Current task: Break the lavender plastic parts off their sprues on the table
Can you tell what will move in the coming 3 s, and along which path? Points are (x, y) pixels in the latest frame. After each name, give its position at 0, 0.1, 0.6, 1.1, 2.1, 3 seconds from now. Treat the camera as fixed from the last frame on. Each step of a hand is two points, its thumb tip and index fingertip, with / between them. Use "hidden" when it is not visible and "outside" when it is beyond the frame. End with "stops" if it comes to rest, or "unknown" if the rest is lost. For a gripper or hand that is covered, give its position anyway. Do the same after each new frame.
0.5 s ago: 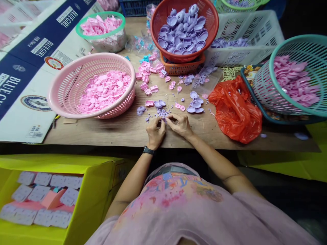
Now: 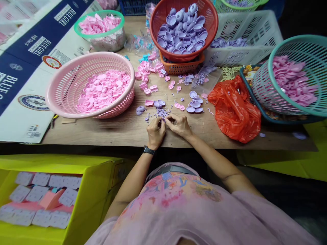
lavender plastic shell piece: (163, 120) (163, 120) (165, 121) (165, 120) (190, 104) hidden
left hand: (163, 120)/(163, 119) (163, 120)/(164, 119) (164, 122)/(165, 119) (165, 123)/(167, 120) (162, 121)/(164, 120) (144, 117)/(145, 116)
right hand: (166, 120)/(165, 122) (166, 120)/(165, 122) (166, 120)/(166, 122) (166, 121)/(166, 124) (187, 103)/(184, 103) (165, 106)/(163, 108)

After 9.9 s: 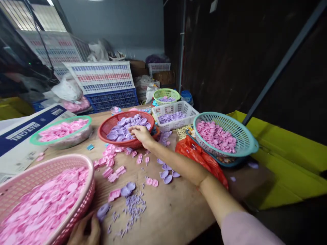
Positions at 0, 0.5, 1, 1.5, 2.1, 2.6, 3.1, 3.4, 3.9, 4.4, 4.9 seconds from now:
lavender plastic shell piece: hidden hidden hidden hidden hidden (104, 212) (119, 225) (123, 224) (122, 220) (128, 209) (131, 212)
left hand: (99, 214)/(98, 209) (99, 212)/(100, 208) (105, 210)/(104, 204) (105, 211)/(105, 207) (110, 210)/(110, 203) (102, 216)/(104, 208) (118, 228)/(118, 218) (125, 226)/(122, 219) (123, 220)/(120, 216) (128, 212)/(130, 207) (132, 210)/(134, 207)
right hand: (133, 131)/(126, 130) (145, 201)/(137, 207) (149, 198)/(141, 202) (152, 189)/(147, 189) (144, 195)/(143, 197) (148, 191)/(147, 194) (148, 187)/(148, 189) (146, 188)/(145, 190) (138, 198)/(139, 195) (139, 200)/(135, 198) (135, 208)/(136, 209)

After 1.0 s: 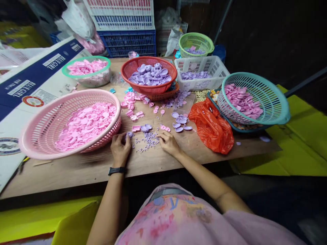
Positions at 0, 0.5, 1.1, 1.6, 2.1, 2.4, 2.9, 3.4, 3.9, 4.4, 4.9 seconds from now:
lavender plastic shell piece: hidden hidden hidden (128, 136) (139, 144) (142, 145) (141, 143) (146, 138) (148, 140) stops
left hand: (128, 135)/(127, 133) (128, 136)/(128, 135) (132, 136)/(131, 133) (127, 137)/(128, 134) (139, 145)/(138, 141) (144, 146)/(141, 142) (143, 143)/(139, 141) (146, 139)/(147, 137) (149, 139)/(150, 138) stops
right hand: (161, 137)/(154, 138) (163, 133)/(159, 132) (157, 135)/(156, 136) (160, 134)/(159, 135) (161, 130)/(160, 132) (159, 130)/(159, 131) (154, 133)/(154, 132) (154, 134)/(152, 133) (151, 138)/(152, 139) stops

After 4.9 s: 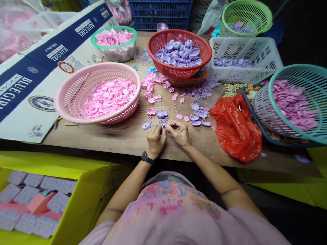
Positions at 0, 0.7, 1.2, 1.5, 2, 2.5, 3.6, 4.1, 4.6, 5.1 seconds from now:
lavender plastic shell piece: (164, 126) (187, 121) (188, 121) hidden hidden hidden hidden hidden hidden hidden
lavender plastic shell piece: (146, 126) (146, 126) (147, 125) (144, 126) (144, 134) (145, 132) (162, 131) (161, 126) (162, 129) (161, 130)
left hand: (164, 128)/(165, 125) (160, 129)/(160, 124) (147, 127)/(147, 125) (146, 129)/(145, 123) (142, 135)/(147, 131) (146, 133)/(146, 128) (162, 129)/(161, 129) (161, 126)/(159, 125) (163, 129)/(163, 129) (163, 129)/(161, 131)
right hand: (166, 126)/(166, 128) (180, 120)/(181, 121) (183, 119)/(182, 120) (168, 130)/(168, 131) (170, 128)/(168, 129) (169, 126)/(167, 129) (165, 128)/(166, 126) (166, 127)/(167, 124) (165, 128)/(163, 127) (163, 128)/(165, 129)

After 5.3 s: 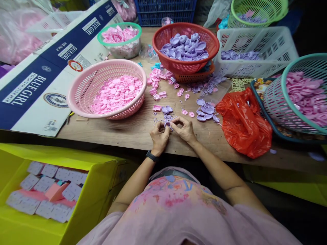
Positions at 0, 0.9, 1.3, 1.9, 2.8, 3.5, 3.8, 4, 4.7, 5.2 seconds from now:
lavender plastic shell piece: (168, 124) (170, 126) (184, 119) (195, 115) hidden hidden hidden hidden hidden hidden
lavender plastic shell piece: hidden hidden hidden (171, 109) (171, 109) (171, 110) (172, 115) (170, 120) (167, 120) (167, 121)
left hand: (169, 124)/(167, 126) (171, 128)/(170, 129) (172, 127)/(173, 125) (156, 106)/(159, 107) (168, 114)/(168, 112) (169, 112)/(168, 113) (170, 118)/(169, 120) (168, 121)/(167, 121) (167, 121)/(167, 122) (168, 121)/(167, 124)
right hand: (169, 123)/(170, 124) (170, 125)/(171, 126) (184, 118)/(183, 118) (192, 112)/(191, 111) (179, 119)/(173, 117) (181, 115)/(178, 115) (177, 116)/(175, 116) (177, 116)/(177, 117) (171, 122)/(171, 120) (170, 121)/(170, 121)

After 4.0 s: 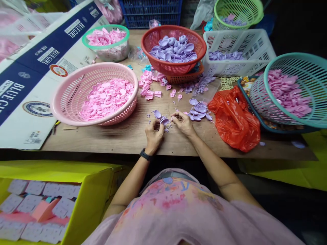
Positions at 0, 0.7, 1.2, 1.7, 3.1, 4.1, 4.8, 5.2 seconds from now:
lavender plastic shell piece: (165, 122) (162, 122) (162, 123) (162, 124) (200, 111) hidden hidden hidden
lavender plastic shell piece: (157, 114) (157, 114) (157, 114) (157, 114) (156, 113) (154, 116) (154, 120) (154, 120)
left hand: (163, 123)/(162, 123) (162, 123)/(162, 124) (163, 123)/(162, 126) (163, 125)/(163, 129) (158, 116)/(156, 109) (156, 116)/(151, 118) (156, 118)/(154, 120) (159, 119)/(155, 120)
right hand: (171, 118)/(171, 118) (165, 123)/(165, 121) (164, 123)/(165, 123) (166, 124)/(166, 125) (198, 108)/(197, 107) (170, 125)/(170, 127) (172, 127)/(175, 127) (172, 119)/(172, 118)

